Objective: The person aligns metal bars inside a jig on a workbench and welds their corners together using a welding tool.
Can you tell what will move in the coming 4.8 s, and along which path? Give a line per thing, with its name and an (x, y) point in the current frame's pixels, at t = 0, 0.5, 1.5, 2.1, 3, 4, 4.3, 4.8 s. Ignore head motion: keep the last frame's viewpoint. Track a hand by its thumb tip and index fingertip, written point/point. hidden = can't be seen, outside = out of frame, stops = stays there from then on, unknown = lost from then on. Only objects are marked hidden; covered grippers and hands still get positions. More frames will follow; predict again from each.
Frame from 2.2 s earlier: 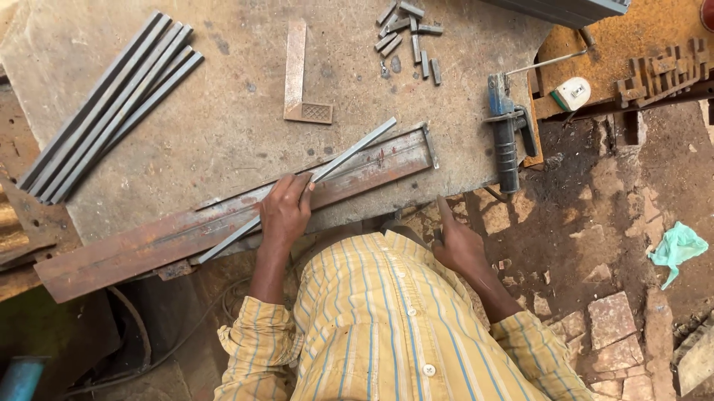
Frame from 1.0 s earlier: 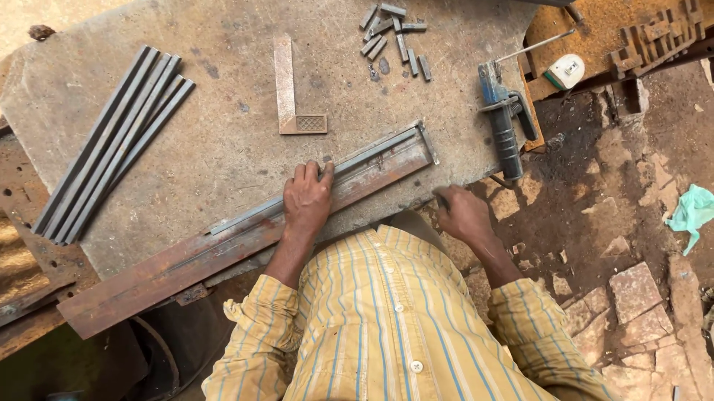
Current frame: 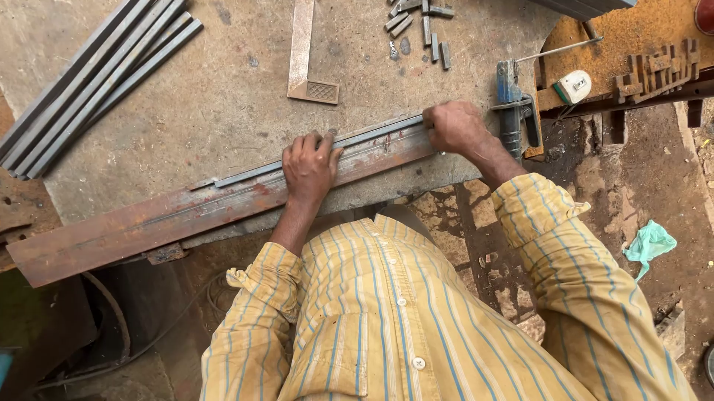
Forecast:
short gray metal piece: (445, 135) (455, 150) (425, 139) (433, 142) stops
blue and black welding electrode holder: (510, 114) (510, 114) (510, 114) (527, 128) (597, 174) (498, 206) stops
left hand: (340, 152)/(329, 138) (339, 151)/(327, 137) (353, 148)/(342, 138) (434, 159)/(424, 155) (439, 153)/(433, 151) stops
right hand: (438, 127)/(429, 124) (458, 144)/(456, 142) (470, 132)/(477, 117) (502, 146)/(533, 123) (577, 174)/(587, 160) (479, 219)/(484, 190) stops

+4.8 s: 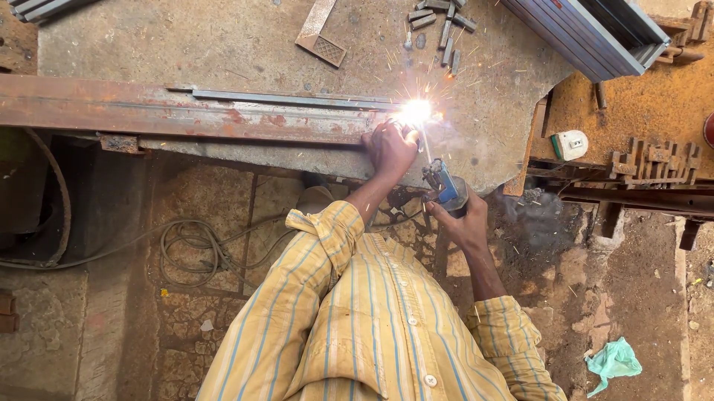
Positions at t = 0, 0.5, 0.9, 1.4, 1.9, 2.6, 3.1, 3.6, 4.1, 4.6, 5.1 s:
long gray square metal bar: (305, 101) (305, 101) (305, 101) (305, 101) (294, 99) (302, 110) (274, 117) (185, 14) outside stops
short gray metal piece: (419, 126) (419, 127) (421, 124) (417, 129) (417, 126) (411, 127) (386, 117) outside outside stops
blue and black welding electrode holder: (447, 189) (471, 187) (516, 146) (486, 122) (470, 105) stops
short gray metal piece: (455, 62) (455, 62) (455, 62) (455, 62) (455, 62) (455, 62) (448, 64) (460, 74) (459, 79) (454, 74) (451, 69)
left hand: (415, 136)/(409, 134) (414, 135)/(409, 135) (416, 135)/(396, 116) (339, 122)/(327, 91) (232, 94)/(224, 84) (263, 115)/(265, 102) (258, 118)/(249, 112) (164, 23)/(155, 20) outside outside outside
right hand: (430, 205)/(443, 184) (450, 198)/(458, 188) (496, 165)/(513, 143) (469, 133)/(505, 120) (411, 136)/(424, 137) (410, 100)/(417, 103) (433, 61)/(447, 46) (438, 70)/(445, 56) (434, 73)/(446, 52) (425, 64)/(437, 48) (421, 61)/(433, 44)

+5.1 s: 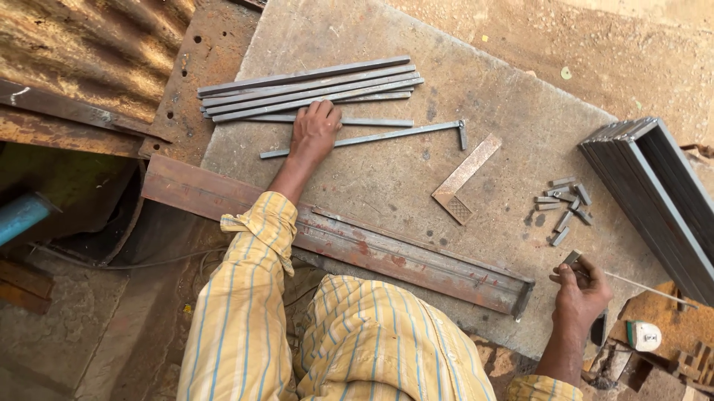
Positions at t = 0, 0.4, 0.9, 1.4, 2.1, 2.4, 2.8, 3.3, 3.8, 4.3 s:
long gray square metal bar: hidden hidden (309, 101) (312, 102) (312, 101) (312, 99) (334, 105) (416, 230) (440, 239) (444, 240)
short gray metal piece: (570, 260) (569, 256) (573, 259) (571, 258) (572, 264) (571, 268) (580, 283) (521, 288) (508, 282) (512, 281)
long gray square metal bar: (310, 104) (307, 100) (309, 86) (316, 73) stops
bunch of long gray metal bars: (310, 88) (307, 82) (309, 72) (315, 62) stops
left hand: (340, 126)/(337, 115) (346, 96)/(328, 54) (337, 69)/(325, 54) (337, 106)/(343, 94) (344, 103)/(343, 88) (346, 105)/(341, 91) (363, 110)/(363, 102) (437, 244)/(452, 235) (458, 253)/(477, 243) (471, 256)/(472, 238)
right hand: (564, 268)/(577, 257) (561, 265)/(575, 253) (565, 269)/(577, 257) (564, 267)/(577, 255) (567, 272)/(579, 261) (566, 274)/(578, 264) (569, 290)/(581, 283) (533, 298)/(542, 295) (522, 295)/(531, 297) (527, 296)/(536, 301)

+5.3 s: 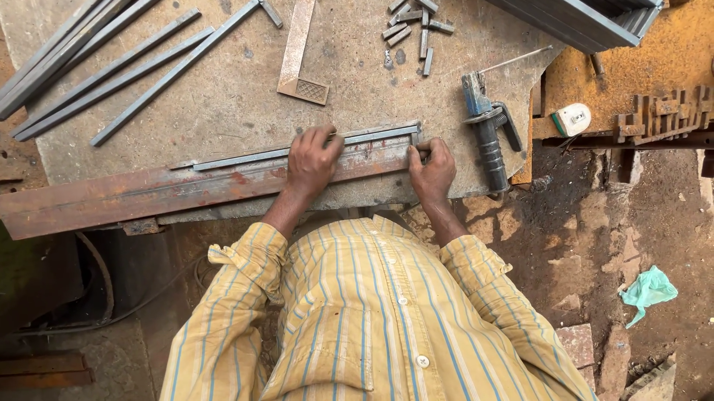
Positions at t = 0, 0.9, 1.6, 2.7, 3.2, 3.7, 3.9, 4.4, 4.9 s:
blue and black welding electrode holder: (485, 129) (485, 129) (485, 129) (491, 126) (532, 153) (530, 181) (513, 195) (475, 209) (473, 209)
left hand: (339, 142)/(336, 139) (333, 146)/(325, 145) (342, 146)/(334, 133) (426, 157)/(418, 165) stops
right hand: (413, 151)/(420, 153) (415, 160)/(422, 161) (415, 148)/(423, 147) (478, 146)/(509, 121) (517, 157)/(536, 144) (511, 187)/(524, 163) (494, 205)/(501, 181) (461, 225)/(468, 194) (459, 226)/(466, 197)

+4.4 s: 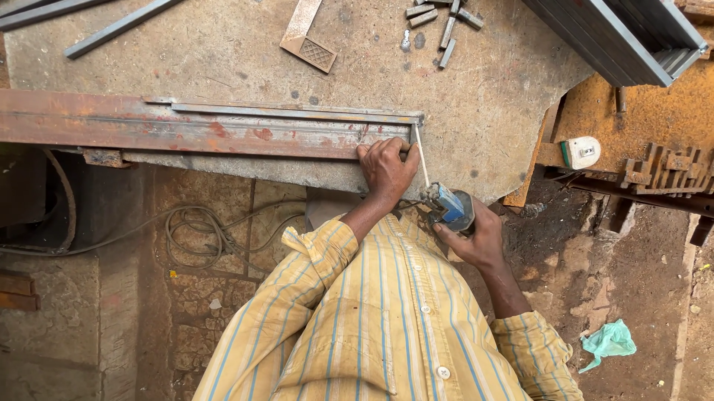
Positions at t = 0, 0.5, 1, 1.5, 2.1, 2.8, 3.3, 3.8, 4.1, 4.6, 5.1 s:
long gray square metal bar: (125, 23) (125, 23) (125, 23) (125, 23) (125, 23) (125, 23) outside outside (12, 65) (230, 159) (260, 142)
short gray metal piece: outside outside outside outside outside outside outside outside outside (219, 143) (209, 140)
blue and black welding electrode holder: (451, 208) (449, 208) (449, 208) (495, 192) (507, 133) (486, 132) (473, 125) stops
left hand: (415, 147)/(405, 158) (415, 148)/(404, 156) (414, 154)/(400, 151) (417, 148)/(406, 158) (424, 153)/(408, 158) (232, 95)/(219, 86) (206, 13)/outside outside (242, 82)/(237, 69) (302, 174)/(296, 146) (302, 162)/(301, 150)
right hand: (437, 225)/(452, 194) (435, 226)/(449, 197) (437, 227)/(449, 197) (470, 207)/(490, 183) (489, 152)/(520, 138) (475, 164)/(515, 146) (478, 191)/(521, 182) (367, 149)/(389, 114) (250, 137)/(248, 79) (336, 171)/(329, 157) (332, 162)/(328, 147)

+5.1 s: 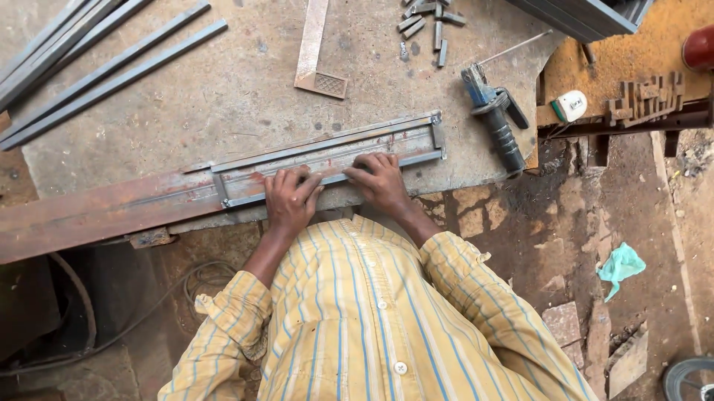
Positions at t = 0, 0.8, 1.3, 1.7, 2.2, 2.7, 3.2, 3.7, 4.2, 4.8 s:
long gray square metal bar: (332, 179) (319, 188) (307, 196) (306, 196) (307, 197) (309, 199) (293, 208) (292, 207) (306, 202) (302, 206)
short gray metal piece: (220, 188) (237, 181) (241, 172) (244, 171) (248, 171) (252, 168) (245, 180) stops
blue and black welding electrode holder: (492, 117) (502, 116) (505, 108) (465, 149) (305, 213) (262, 226) (251, 231) (264, 222) (269, 221) (485, 155)
left hand: (321, 189)/(319, 178) (328, 183)/(327, 171) (327, 178)/(328, 171) (332, 180)/(331, 173) (332, 180)/(332, 175) (328, 176)/(327, 171) (329, 202)/(328, 188) (328, 193)/(325, 184) (328, 175)/(326, 169) (329, 187)/(335, 183)
right hand: (352, 183)/(347, 170) (522, 130)/(557, 117) (501, 143)/(531, 117) (475, 154)/(482, 121) (343, 220)/(332, 186) (306, 232)/(301, 208) (298, 235)/(287, 205) (308, 231)/(307, 206) (312, 230)/(310, 208) (537, 137)/(490, 138)

